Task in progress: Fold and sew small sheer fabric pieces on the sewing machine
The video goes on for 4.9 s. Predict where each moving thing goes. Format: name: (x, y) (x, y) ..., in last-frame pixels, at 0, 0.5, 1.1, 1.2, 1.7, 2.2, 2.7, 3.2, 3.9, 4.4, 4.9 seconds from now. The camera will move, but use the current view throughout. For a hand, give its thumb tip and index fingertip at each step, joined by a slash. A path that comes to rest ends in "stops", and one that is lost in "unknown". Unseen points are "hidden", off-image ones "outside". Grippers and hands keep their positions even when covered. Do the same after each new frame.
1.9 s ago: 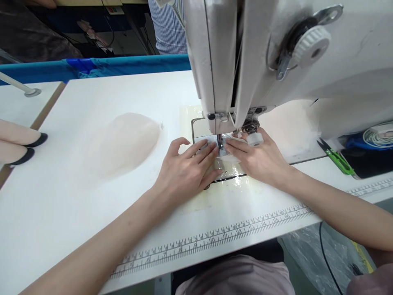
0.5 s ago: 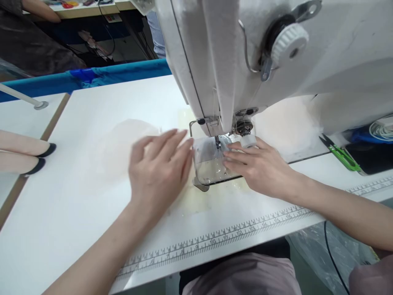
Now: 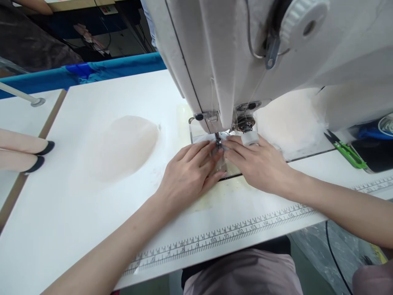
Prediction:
left hand: (224, 172)/(221, 153) (229, 175)/(222, 152) (216, 173)/(220, 164) (215, 172)/(221, 166) (222, 151)/(219, 147) (217, 174)/(223, 160) (216, 171)/(221, 158) (217, 169)/(222, 155) (217, 178)/(221, 164) (219, 174)/(220, 160) (218, 164)/(218, 148)
right hand: (240, 155)/(226, 153) (241, 153)/(226, 148) (233, 154)/(221, 152) (232, 154)/(223, 155) (225, 145)/(224, 145) (228, 171)/(224, 164) (226, 170)/(222, 162) (227, 164)/(223, 156) (241, 154)/(224, 156) (239, 152)/(224, 153) (239, 149)/(226, 148)

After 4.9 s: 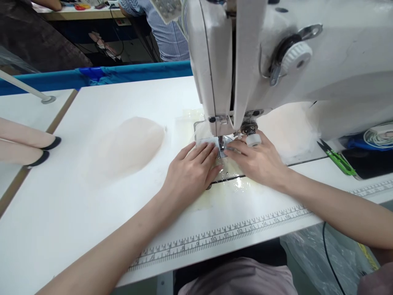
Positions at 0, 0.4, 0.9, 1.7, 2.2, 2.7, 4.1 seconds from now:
sheer pale pink fabric piece: (217, 147) (216, 149) (175, 211) (119, 148) (130, 147) stops
sheer pale pink fabric piece: hidden hidden hidden hidden hidden (283, 135) (257, 182)
left hand: (221, 166)/(221, 150) (208, 157)/(210, 146) (170, 178)/(176, 191) (102, 122)/(113, 126) (107, 122)/(116, 120) unknown
right hand: (240, 152)/(228, 152) (243, 151)/(230, 151) (190, 198)/(182, 201) (144, 124)/(150, 135) (163, 128)/(170, 134) (295, 151)/(281, 145) (289, 158)/(287, 166)

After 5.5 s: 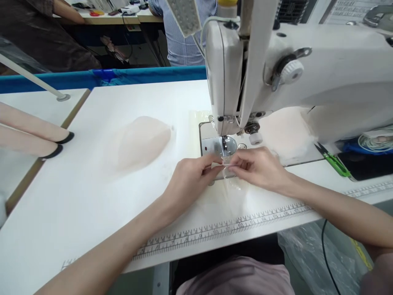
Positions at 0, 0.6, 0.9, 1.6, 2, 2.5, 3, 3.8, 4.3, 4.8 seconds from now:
sheer pale pink fabric piece: (226, 176) (226, 176) (226, 177) (226, 181) (229, 170) (231, 168) (229, 164) (228, 160) (229, 159) (230, 172)
left hand: (222, 166)/(223, 166) (225, 170)/(226, 171) (226, 171)/(223, 172) (224, 176)/(223, 181) (220, 173)/(226, 168) (226, 178)/(230, 167) (225, 171)/(232, 159) (226, 168)/(229, 155) (227, 165)/(229, 152) (214, 187)/(221, 183)
right hand: (233, 169)/(231, 172) (232, 170)/(229, 168) (232, 172)/(227, 169) (230, 173)/(230, 176) (230, 159)/(227, 163) (238, 152)/(240, 143) (233, 162)/(231, 153) (234, 156)/(234, 150) (235, 154)/(233, 146) (243, 173)/(244, 176)

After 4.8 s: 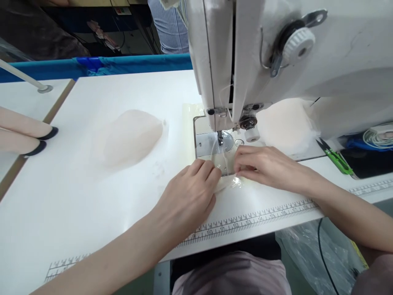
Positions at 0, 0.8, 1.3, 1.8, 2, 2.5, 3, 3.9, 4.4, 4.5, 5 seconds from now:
sheer pale pink fabric piece: (225, 170) (222, 157) (222, 166) (221, 158) (222, 154) (221, 152) (221, 156) (218, 148) (217, 144) stops
left hand: (208, 187)/(216, 182) (221, 159)/(211, 174) (216, 183)/(229, 171) (217, 174)/(228, 163) (214, 165)/(226, 155) (214, 165)/(225, 155) (214, 170)/(226, 159) (215, 162)/(223, 152) (213, 158)/(224, 149) stops
right hand: (239, 172)/(240, 175) (236, 154)/(231, 158) (236, 167)/(234, 175) (235, 159)/(231, 165) (234, 152)/(230, 157) (234, 151)/(229, 158) (234, 154)/(229, 160) (230, 156)/(228, 151) (229, 153)/(228, 147) (228, 152)/(228, 147) (228, 152)/(226, 145)

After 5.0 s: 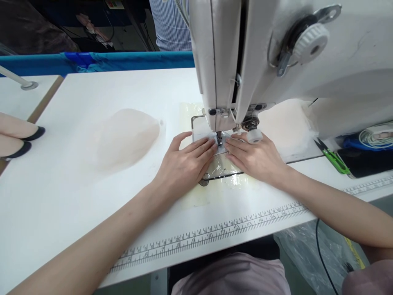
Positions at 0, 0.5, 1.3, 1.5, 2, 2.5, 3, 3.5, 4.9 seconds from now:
sheer pale pink fabric piece: (217, 144) (217, 152) (220, 152) (220, 152) (220, 150) (221, 157) (221, 157) (221, 156) (217, 149)
left hand: (212, 157)/(225, 149) (212, 159)/(210, 158) (221, 170)/(226, 154) (223, 170)/(225, 154) (224, 169)/(225, 153) (218, 176)/(222, 166) (218, 176)/(224, 161) (216, 176)/(222, 162) (216, 172)/(224, 158)
right hand: (228, 153)/(225, 145) (239, 152)/(226, 156) (231, 153)/(227, 147) (230, 153)/(226, 145) (231, 153)/(227, 145) (227, 179)/(229, 166) (232, 167)/(229, 171) (231, 170)/(229, 175) (230, 165)/(224, 162)

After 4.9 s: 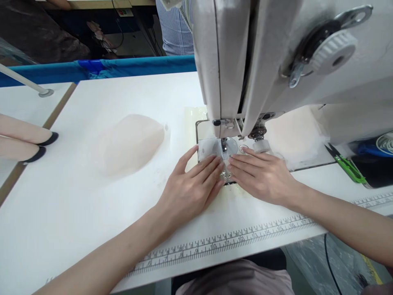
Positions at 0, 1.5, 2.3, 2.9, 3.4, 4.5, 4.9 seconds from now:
sheer pale pink fabric piece: (222, 155) (220, 148) (224, 158) (217, 181) (219, 181) (214, 192) (213, 193)
left hand: (221, 179)/(229, 164) (222, 163)/(222, 144) (217, 183)/(232, 171) (213, 166)/(209, 170) (229, 181)/(225, 176) (220, 177)/(226, 177) (222, 180)/(228, 179)
right hand: (235, 172)/(229, 168) (233, 163)/(230, 151) (239, 157)/(237, 151) (231, 183)/(230, 187) (232, 183)/(231, 169) (233, 179)/(231, 177) (233, 182)/(230, 181)

